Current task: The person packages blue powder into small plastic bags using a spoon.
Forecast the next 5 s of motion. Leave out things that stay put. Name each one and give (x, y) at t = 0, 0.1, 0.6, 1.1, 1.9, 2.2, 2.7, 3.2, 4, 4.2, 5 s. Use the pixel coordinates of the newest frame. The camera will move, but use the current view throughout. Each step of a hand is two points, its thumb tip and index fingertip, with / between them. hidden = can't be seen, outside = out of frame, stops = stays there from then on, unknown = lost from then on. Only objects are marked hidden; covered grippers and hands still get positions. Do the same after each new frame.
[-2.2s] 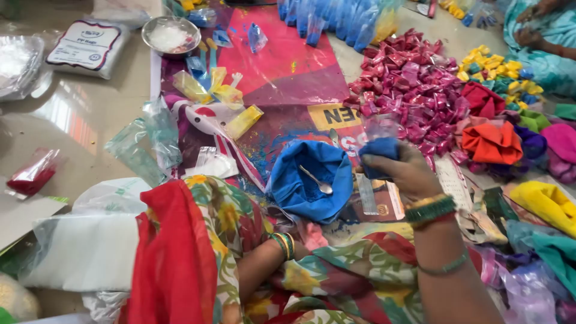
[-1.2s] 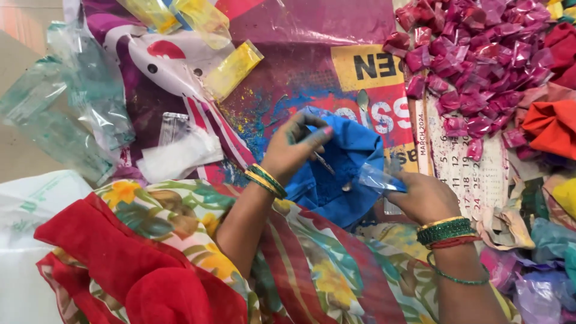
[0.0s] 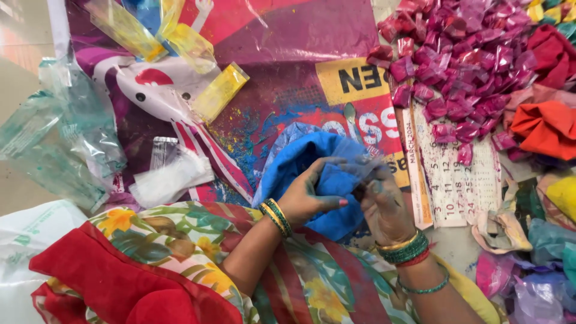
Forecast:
small plastic bag of blue powder: (351, 167) (348, 174) (302, 116) outside hidden hidden hidden hidden hidden hidden hidden
small clear plastic bag: hidden hidden hidden hidden (383, 180) (390, 180) (343, 171) (327, 181) (324, 195) (323, 191) (314, 177)
left hand: (347, 205)/(347, 162) (342, 204)/(340, 162) (284, 122)/(255, 96) (251, 117)/(240, 112) (294, 146)/(292, 139) (298, 146)/(297, 140) (326, 167)/(328, 165) (325, 177)/(315, 178) (319, 183)/(316, 179) (319, 182)/(315, 179) (325, 179)/(318, 165)
right hand: (369, 187)/(354, 160) (382, 194)/(376, 157) (344, 122)/(341, 124) outside (388, 196)/(400, 191) (384, 199)/(398, 196) (351, 199)/(349, 194) (347, 193)/(334, 166) (327, 206)/(322, 192) (330, 197)/(328, 182) (322, 209)/(311, 196)

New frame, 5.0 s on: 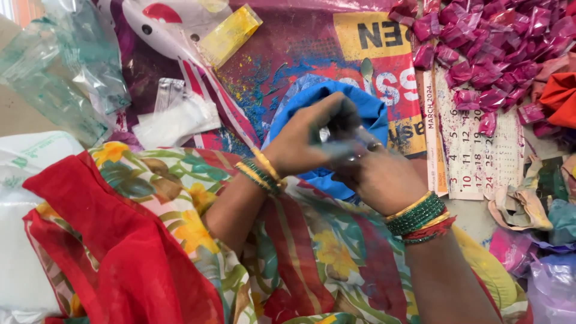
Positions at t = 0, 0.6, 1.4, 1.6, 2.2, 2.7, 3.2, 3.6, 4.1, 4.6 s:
metal spoon: (348, 163) (348, 163) (364, 157) (367, 156) (360, 141) (374, 132) (413, 117) hidden hidden hidden
small clear plastic bag: (337, 144) (324, 112) (300, 99) (311, 108) (333, 117) (325, 109) (326, 110) (331, 124) (328, 131) (338, 173)
left hand: (352, 143)/(346, 128) (318, 140)/(331, 81) (322, 123)/(295, 60) (326, 131)/(301, 67) (333, 141)/(327, 80) (328, 139)/(320, 69) (323, 142)/(321, 72) (325, 146)/(324, 77) (319, 143)/(323, 113) (285, 137)/(303, 125)
right hand: (343, 178)/(332, 164) (360, 124)/(358, 123) (358, 148)/(362, 149) (384, 157)/(375, 162) (372, 142)/(359, 143) (400, 131)/(385, 135) (452, 116)/(428, 118) (365, 129)/(363, 117) (365, 130)/(358, 118) (410, 194)/(398, 182)

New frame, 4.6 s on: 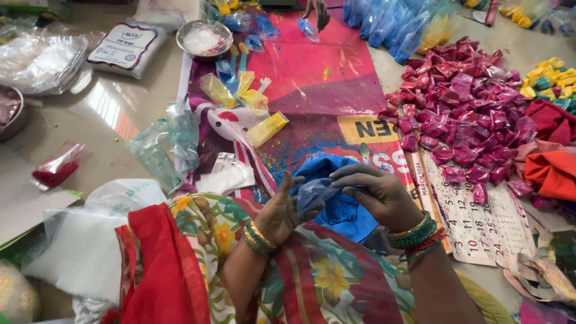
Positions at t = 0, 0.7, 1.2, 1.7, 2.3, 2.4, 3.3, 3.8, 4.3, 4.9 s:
metal spoon: hidden (342, 192) (355, 193) (358, 181) (312, 165) (307, 165) (353, 194) (353, 179) (308, 170) (346, 200)
small clear plastic bag: (315, 193) (297, 171) (305, 176) (309, 177) (309, 180) (307, 179) (309, 170) stops
left hand: (286, 176)/(302, 176) (276, 163)/(284, 172) (286, 162)/(292, 169) (287, 165)/(294, 175) (287, 164)/(297, 175) (286, 163)/(295, 173) (284, 160)/(294, 168) (284, 162)/(293, 168) (278, 161)/(293, 172) (282, 162)/(293, 165)
right hand: (346, 193)/(336, 184) (362, 187)/(362, 185) (373, 194)/(376, 192) (376, 184)/(382, 179) (335, 176)/(337, 170) (333, 180)/(334, 173) (372, 194)/(373, 190) (375, 181)/(377, 177) (341, 175)/(337, 167) (367, 197)/(366, 197)

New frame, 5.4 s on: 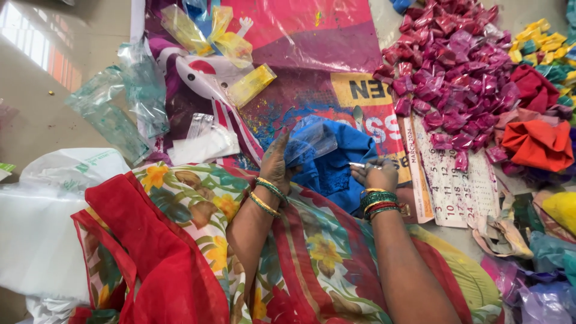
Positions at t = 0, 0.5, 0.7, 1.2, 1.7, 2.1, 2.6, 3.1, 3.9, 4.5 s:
metal spoon: (355, 165) (367, 148) (369, 141) (368, 161) (344, 170) stops
small clear plastic bag: (310, 144) (308, 143) (311, 144) (302, 138) (324, 142) (331, 142) (340, 151) (334, 147) (330, 153) (324, 154)
left hand: (284, 130)/(292, 136) (285, 131)/(290, 132) (285, 130)/(292, 136) (276, 130)/(297, 141) (315, 153)/(312, 132) (312, 144)/(319, 133) (312, 157)/(318, 154) (307, 148)/(306, 152) (301, 144)/(313, 150) (312, 160)/(311, 146)
right hand: (369, 164)/(371, 159) (386, 152)/(389, 147) (387, 146)/(389, 141) (389, 156)/(388, 149) (330, 164)/(351, 137) (337, 156)/(345, 144) (358, 150)/(353, 145) (342, 155)/(346, 151) (331, 171)/(332, 153) (339, 170)/(344, 156)

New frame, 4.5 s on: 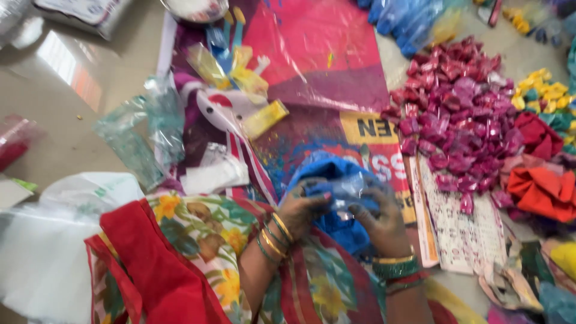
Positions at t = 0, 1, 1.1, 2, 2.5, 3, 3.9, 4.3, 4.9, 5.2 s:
metal spoon: (348, 214) (348, 214) (348, 214) (348, 214) (348, 214) (348, 214) hidden hidden hidden (366, 210)
small clear plastic bag: (214, 154) (214, 154) (214, 154) (229, 149) (247, 139) (375, 175) (346, 210) (337, 216) (345, 197) (327, 171)
left hand: (326, 193)/(324, 178) (284, 154)/(270, 149) (292, 142)/(273, 137) (287, 138)/(260, 128) (276, 139)/(252, 130) (346, 180)/(347, 182) (337, 188)/(327, 192) (348, 199)/(338, 203) (347, 218)/(354, 176) (334, 192)/(323, 150)
right hand: (354, 206)/(358, 192) outside (287, 10)/(285, 14) (234, 152)/(228, 131) (261, 130)/(263, 124) (391, 179)/(402, 168) (371, 212)/(363, 207) (352, 230)/(346, 220) (366, 227)/(353, 206) (381, 211)/(394, 213)

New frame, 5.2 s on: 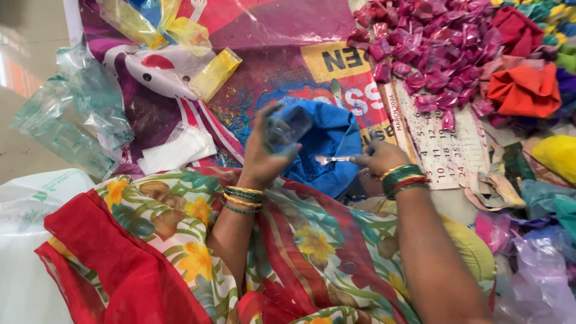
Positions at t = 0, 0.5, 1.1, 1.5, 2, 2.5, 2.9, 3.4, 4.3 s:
metal spoon: (340, 159) (343, 157) (323, 139) (325, 140) (341, 132) (335, 122) (329, 142) (326, 142) (340, 127)
small clear plastic bag: (288, 127) (273, 122) (282, 127) (283, 131) (291, 137) (290, 137) stops
left hand: (299, 149)/(279, 105) (291, 141)/(262, 104) (285, 147)/(267, 115) (280, 154)/(271, 118) (283, 159)/(278, 120) (282, 159)/(277, 120) (285, 153)/(272, 117) stops
right hand: (356, 158)/(369, 157) (354, 159)/(356, 159) (335, 141)/(331, 137) (340, 143)/(336, 139) (360, 137)/(355, 134) (356, 135)/(350, 123) (339, 144)/(335, 140) (343, 146)/(338, 142) (358, 132)/(352, 124)

